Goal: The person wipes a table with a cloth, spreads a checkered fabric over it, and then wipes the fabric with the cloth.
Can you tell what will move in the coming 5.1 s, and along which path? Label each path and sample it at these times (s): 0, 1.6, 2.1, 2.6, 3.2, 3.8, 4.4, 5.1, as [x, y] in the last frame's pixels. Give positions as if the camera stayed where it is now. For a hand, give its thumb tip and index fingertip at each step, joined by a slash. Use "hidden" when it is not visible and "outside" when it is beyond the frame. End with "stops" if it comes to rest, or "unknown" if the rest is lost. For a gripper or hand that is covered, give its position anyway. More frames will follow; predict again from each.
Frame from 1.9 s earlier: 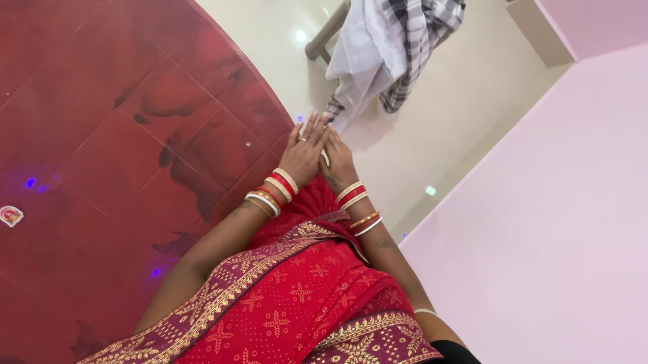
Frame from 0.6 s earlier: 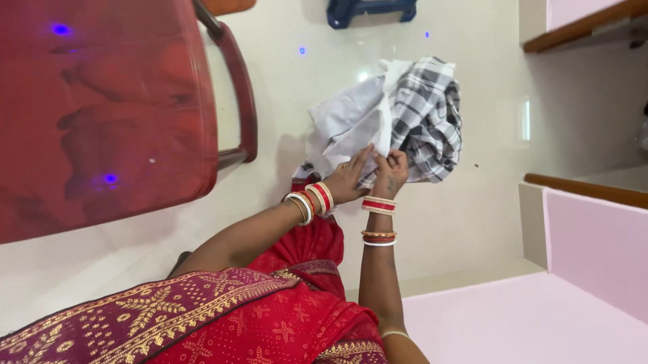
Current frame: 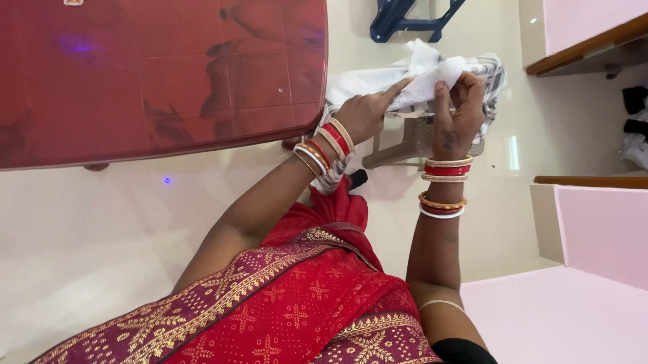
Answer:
grey and white checkered tablecloth: [415, 91] [219, 128] [114, 115] outside outside [36, 16] outside outside
right hand: [442, 84]/[455, 78] outside outside outside outside outside outside outside

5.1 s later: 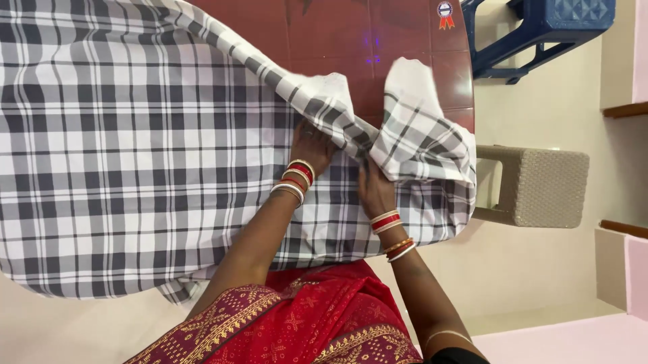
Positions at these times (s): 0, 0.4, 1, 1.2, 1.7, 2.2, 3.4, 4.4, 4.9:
grey and white checkered tablecloth: [223, 136] [225, 132] [251, 121] [245, 111] [269, 138] stops
left hand: [335, 142]/[330, 124] [337, 137]/[327, 119] [327, 131]/[321, 103] [326, 135]/[321, 109] [321, 129]/[312, 103] [212, 169]/[193, 148] [147, 232]/[141, 214] [226, 253]/[226, 232] [241, 256]/[243, 238]
right hand: [364, 164]/[373, 148] [397, 123]/[418, 113] [535, 105]/[558, 99] [455, 93]/[508, 78] [404, 117]/[421, 102] [409, 199]/[426, 188] [382, 281]/[408, 281] outside outside

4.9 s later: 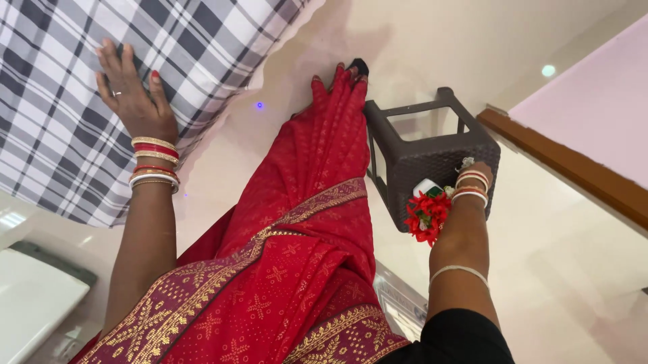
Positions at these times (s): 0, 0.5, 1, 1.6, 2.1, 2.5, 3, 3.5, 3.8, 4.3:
beige wiping cloth: [466, 165] outside outside [79, 17] outside outside outside outside hidden outside
left hand: [151, 71]/[127, 45] [158, 72]/[130, 44] [116, 62]/[74, 38] [93, 54]/[55, 36] [89, 66]/[60, 50] outside outside outside outside outside
right hand: [465, 170]/[472, 171] [448, 37]/[451, 23] outside [120, 52]/[81, 21] outside outside outside outside unknown

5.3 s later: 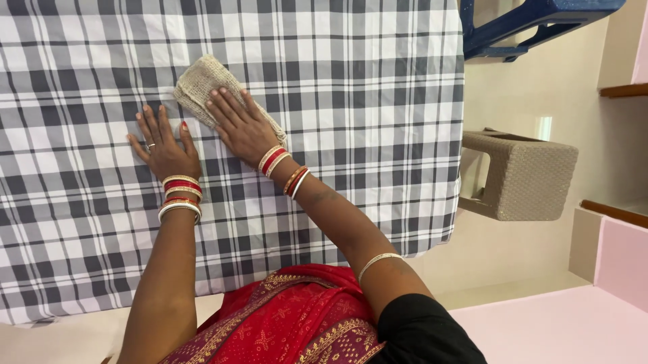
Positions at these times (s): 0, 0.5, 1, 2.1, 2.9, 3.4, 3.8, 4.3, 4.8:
beige wiping cloth: [223, 101] [440, 109] [426, 170] [381, 127] outside [245, 109] [338, 232] [140, 216] [227, 245]
left hand: [182, 125]/[161, 105] [183, 123]/[162, 105] [189, 123]/[162, 101] outside outside outside outside outside outside
right hand: [219, 121]/[213, 90] [422, 112]/[445, 98] [403, 165]/[429, 159] [366, 120]/[393, 111] outside [239, 121]/[245, 93] [326, 220]/[355, 219] [131, 230]/[129, 204] [218, 254]/[221, 236]

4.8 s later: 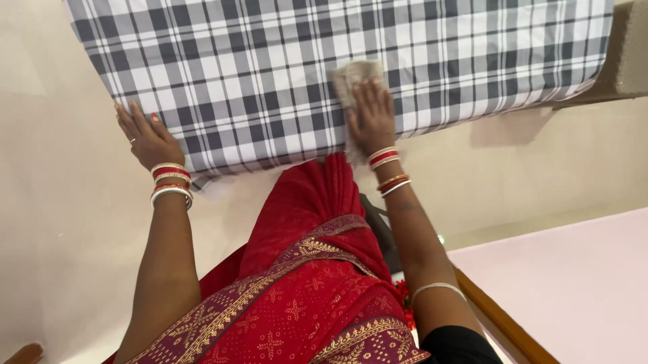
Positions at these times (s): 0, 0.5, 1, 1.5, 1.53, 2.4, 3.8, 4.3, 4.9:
beige wiping cloth: [362, 96] [453, 92] [272, 95] [169, 131] [178, 125] [121, 4] [176, 55] [441, 5] [265, 83]
left hand: [152, 116]/[131, 100] [155, 116]/[131, 103] [165, 123]/[127, 103] [121, 159]/[109, 141] [124, 159]/[110, 140] [166, 119]/[136, 98] [162, 118]/[147, 103] [164, 116]/[149, 100] [179, 112]/[149, 95]
right hand: [352, 110]/[358, 84] [431, 94]/[457, 80] [253, 106]/[266, 80] [170, 144]/[166, 119] [176, 139]/[172, 114] [127, 26]/[98, 0] [178, 77]/[160, 47] [422, 3]/outside [263, 101]/[253, 73]

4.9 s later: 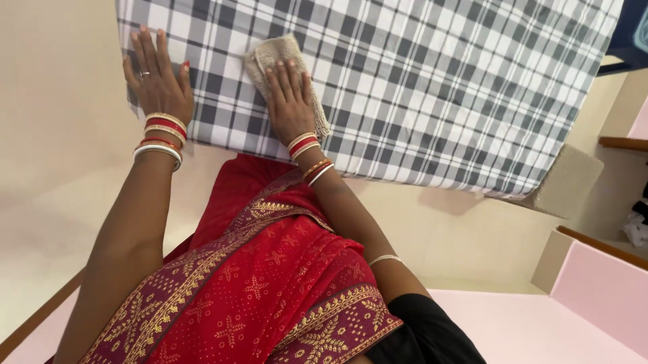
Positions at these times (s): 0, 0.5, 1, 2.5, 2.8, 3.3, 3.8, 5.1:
beige wiping cloth: [283, 79] [407, 123] [500, 167] [523, 165] [535, 142] [510, 174] [576, 52] [608, 10]
left hand: [184, 64]/[160, 33] [202, 76]/[182, 46] [197, 76]/[177, 46] [461, 153]/[468, 132] [458, 154]/[464, 134] [460, 156]/[466, 135] [503, 177]/[493, 162] [502, 165]/[489, 162]
right hand: [274, 94]/[277, 65] [396, 125]/[409, 107] [490, 165]/[507, 157] [509, 168]/[527, 153] [523, 151]/[533, 131] [502, 187]/[503, 167] [564, 67]/[569, 43] [598, 27]/[597, 1]

